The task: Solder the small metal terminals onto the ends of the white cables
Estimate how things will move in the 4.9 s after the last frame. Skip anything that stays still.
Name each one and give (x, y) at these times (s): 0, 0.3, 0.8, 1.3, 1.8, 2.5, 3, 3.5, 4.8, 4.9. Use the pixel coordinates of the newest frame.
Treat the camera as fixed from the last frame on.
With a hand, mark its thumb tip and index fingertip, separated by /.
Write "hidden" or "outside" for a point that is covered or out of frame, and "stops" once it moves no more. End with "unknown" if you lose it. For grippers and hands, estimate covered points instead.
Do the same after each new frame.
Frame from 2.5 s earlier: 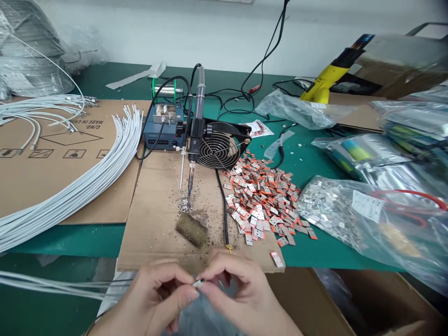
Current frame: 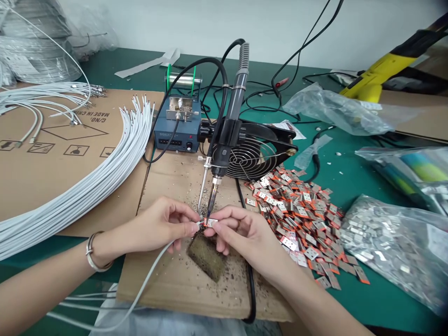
white cable: (148, 277) (149, 277) (150, 275) (147, 277) (137, 280) stops
right hand: (209, 223)/(208, 221) (211, 223)/(207, 221) (213, 223)/(210, 222) (207, 222)/(205, 219) (207, 226)/(207, 222) (203, 230)/(205, 225) (208, 229)/(206, 221) (210, 224)/(209, 220) stops

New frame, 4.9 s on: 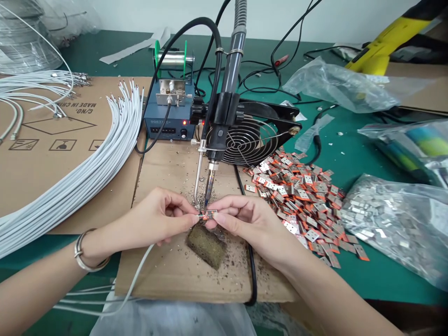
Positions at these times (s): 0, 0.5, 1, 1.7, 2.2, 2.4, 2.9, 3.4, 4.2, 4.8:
white cable: (136, 277) (136, 278) (137, 279) (142, 279) (133, 285) (136, 285) (141, 287) stops
small metal terminal with orange edge: (210, 215) (207, 214) (209, 215) (206, 215) (206, 222) (206, 230) (212, 225) (209, 215) stops
left hand: (200, 219)/(195, 224) (199, 217)/(193, 223) (200, 217)/(194, 223) (202, 220)/(192, 221) (199, 223)/(196, 229) (200, 229)/(199, 236) (203, 226)/(199, 232) (199, 218)/(197, 223) stops
right hand: (210, 215)/(206, 212) (207, 217)/(204, 210) (209, 215)/(206, 211) (205, 219)/(205, 212) (208, 218)/(204, 221) (211, 229)/(200, 225) (213, 232)/(207, 228) (204, 223)/(205, 213) (209, 221)/(205, 214) (209, 224)/(205, 219)

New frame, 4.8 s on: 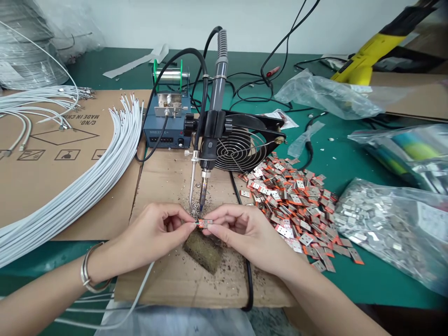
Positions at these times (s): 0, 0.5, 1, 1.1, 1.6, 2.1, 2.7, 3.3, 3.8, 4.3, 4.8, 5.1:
white cable: (141, 289) (143, 288) (141, 288) (141, 288) (141, 285) (204, 264) outside hidden hidden hidden hidden hidden
small metal terminal with orange edge: (206, 224) (205, 223) (206, 222) (206, 222) (203, 222) (222, 259) outside hidden hidden hidden hidden hidden
white cable: hidden hidden hidden hidden hidden hidden hidden (54, 202) hidden outside outside (193, 335)
left hand: (195, 225)/(195, 231) (194, 226)/(193, 233) (193, 224)/(194, 230) (193, 223)/(194, 229) (192, 224)/(190, 231) (210, 276)/(207, 277) outside (49, 205)/(64, 196) unknown
right hand: (205, 229)/(202, 224) (203, 228)/(201, 222) (205, 225)/(202, 221) (205, 226)/(203, 221) (202, 228)/(198, 222) (224, 266)/(216, 263) (260, 332)/(231, 291) unknown

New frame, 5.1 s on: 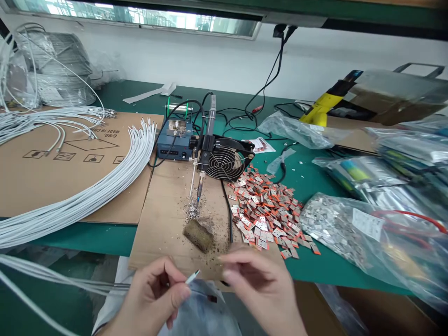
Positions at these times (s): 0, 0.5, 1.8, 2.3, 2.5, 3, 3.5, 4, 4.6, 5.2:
white cable: (190, 278) (196, 284) (192, 283) (189, 279) (193, 288) (194, 287) (182, 277) (190, 279) (173, 264) (144, 256)
small metal terminal with orange edge: hidden hidden hidden hidden hidden hidden hidden hidden (243, 230) (212, 226)
left hand: (190, 281)/(178, 292) (192, 289)/(196, 294) (191, 284)/(184, 297) (196, 283)/(178, 291) (197, 288)/(180, 302) (201, 289)/(180, 301) (187, 280)/(175, 294) (198, 285)/(180, 295) (176, 260)/(180, 265) (186, 218)/(184, 225)
right hand: (221, 265)/(218, 260) (200, 276)/(205, 295) (195, 282)/(195, 285) (189, 274)/(200, 282) (223, 254)/(229, 269) (193, 281)/(203, 292) (233, 253)/(236, 265) (189, 272)/(197, 286) (243, 228)/(248, 232) (216, 228)/(210, 225)

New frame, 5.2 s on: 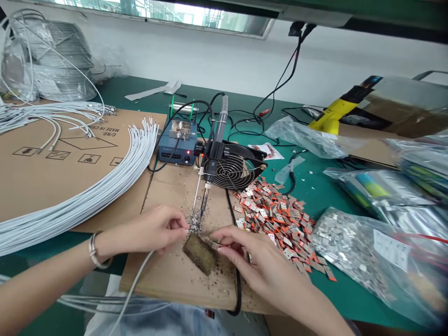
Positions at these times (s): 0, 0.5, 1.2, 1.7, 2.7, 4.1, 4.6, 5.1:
white cable: (137, 278) (142, 269) (149, 264) (149, 265) (148, 266) (143, 267) (144, 265) (142, 268)
small metal terminal with orange edge: (216, 245) (212, 238) (203, 223) stops
left hand: (187, 234)/(185, 241) (193, 229)/(192, 231) (198, 226)/(195, 232) (198, 225)/(195, 229) stops
right hand: (220, 247)/(213, 243) (213, 241)/(207, 240) (202, 221)/(201, 224) (203, 219)/(202, 221) (202, 220)/(202, 221) (205, 218)/(201, 222) (205, 220)/(203, 221) (202, 221)/(202, 221)

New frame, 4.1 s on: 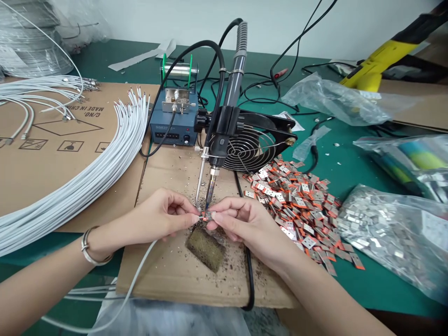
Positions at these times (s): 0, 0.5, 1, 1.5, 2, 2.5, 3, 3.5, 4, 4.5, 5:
right hand: (211, 213)/(206, 216) (210, 214)/(208, 215) (207, 216)/(207, 214) (209, 218)/(208, 216) (201, 223)/(204, 219) (205, 220)/(204, 217) (208, 217)/(206, 216) stops

